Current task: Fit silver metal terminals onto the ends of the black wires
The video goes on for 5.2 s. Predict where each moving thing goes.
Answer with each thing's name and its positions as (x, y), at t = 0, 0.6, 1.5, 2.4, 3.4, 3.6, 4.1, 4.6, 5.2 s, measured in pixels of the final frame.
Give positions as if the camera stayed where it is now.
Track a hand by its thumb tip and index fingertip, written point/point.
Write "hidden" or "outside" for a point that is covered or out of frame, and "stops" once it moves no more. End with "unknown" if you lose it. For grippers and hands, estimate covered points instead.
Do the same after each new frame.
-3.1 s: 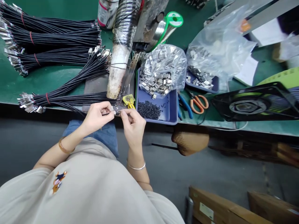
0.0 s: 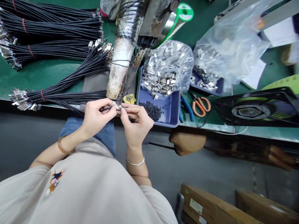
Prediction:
silver metal terminal: hidden hidden hidden (115, 112) (125, 108) (119, 112) (119, 106) stops
left hand: (114, 108)/(115, 112) (115, 111)/(115, 115) (102, 100)/(103, 102) (115, 114)/(113, 118) (114, 117)/(111, 120) (114, 116)/(112, 118) (116, 109)/(116, 110) stops
right hand: (122, 110)/(122, 112) (127, 111)/(126, 113) (153, 99)/(152, 100) (118, 113)/(116, 114) (128, 116)/(125, 116) (122, 118)/(121, 119) (121, 113)/(121, 116) (120, 112)/(118, 114) (120, 113)/(118, 114)

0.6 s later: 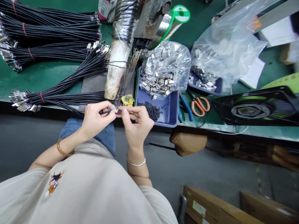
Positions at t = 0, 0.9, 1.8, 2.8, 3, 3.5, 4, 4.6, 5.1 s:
silver metal terminal: hidden hidden (113, 112) (123, 109) (117, 112) (117, 107) stops
left hand: (113, 112)/(113, 116) (101, 100)/(102, 103) (113, 114)/(112, 119) (112, 117)/(109, 120) (112, 116)/(111, 118) (114, 109)/(114, 110) stops
right hand: (124, 111)/(125, 113) (151, 99)/(150, 100) (116, 113)/(114, 114) (126, 116)/(123, 116) (120, 118)/(119, 119) (119, 113)/(119, 116) stops

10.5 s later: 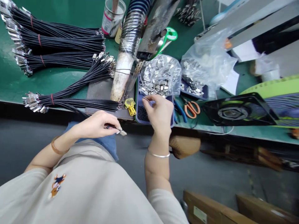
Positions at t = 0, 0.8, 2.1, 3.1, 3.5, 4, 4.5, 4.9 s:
silver metal terminal: (123, 133) (122, 114) (123, 115) (124, 109) (124, 112) (124, 111) (124, 108) (124, 114)
left hand: (117, 129)/(118, 133) (117, 116)/(116, 119) (118, 115)/(119, 119) (120, 109)/(122, 112) (118, 112)/(121, 115) (119, 111)/(123, 113) (120, 109)/(123, 110) (119, 114)/(123, 116)
right hand: (143, 100)/(143, 103) (127, 114)/(123, 118) (148, 119)/(150, 114) (127, 111)/(127, 115) (129, 112)/(129, 114) (128, 114)/(129, 115) (128, 110)/(129, 112) (137, 113)/(137, 114)

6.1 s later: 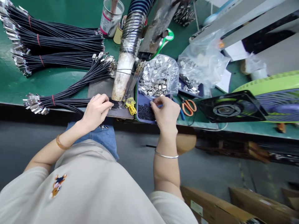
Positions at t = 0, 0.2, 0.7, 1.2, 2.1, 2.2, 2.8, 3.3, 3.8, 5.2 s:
black cable: (76, 105) (77, 107) (80, 108) stops
silver metal terminal: hidden hidden (143, 109) (122, 114) (125, 117) (125, 117) (134, 110) (125, 112) (125, 107) (125, 108)
left hand: (110, 105)/(111, 108) (115, 110)/(115, 114) (121, 114)/(120, 118) (124, 116)/(121, 120) (125, 119)/(122, 119) (125, 119)/(121, 120) (123, 115)/(119, 120) (123, 114)/(122, 116) (123, 109)/(122, 112) (122, 107)/(123, 110)
right hand: (152, 103)/(153, 106) (150, 103)/(151, 106) (145, 110)/(146, 114) (124, 115)/(123, 116) (133, 120)/(131, 119) (129, 122)/(128, 120) (134, 116)/(134, 116) (128, 119)/(128, 119) (127, 115)/(127, 117) (127, 112)/(127, 116)

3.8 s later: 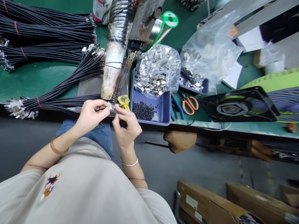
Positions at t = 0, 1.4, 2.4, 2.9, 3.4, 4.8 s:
silver metal terminal: (114, 107) (114, 108) (113, 110) (113, 107) (112, 111) (111, 114)
left hand: (111, 109)/(111, 112) (110, 107)/(113, 110) (109, 111)/(111, 114) (110, 108)/(112, 109) (108, 113)/(109, 117) (105, 118)/(104, 122)
right hand: (116, 115)/(114, 118) (116, 112)/(116, 117) (116, 113)/(116, 117) (116, 111)/(115, 115) (122, 112)/(121, 115) (133, 112)/(134, 113)

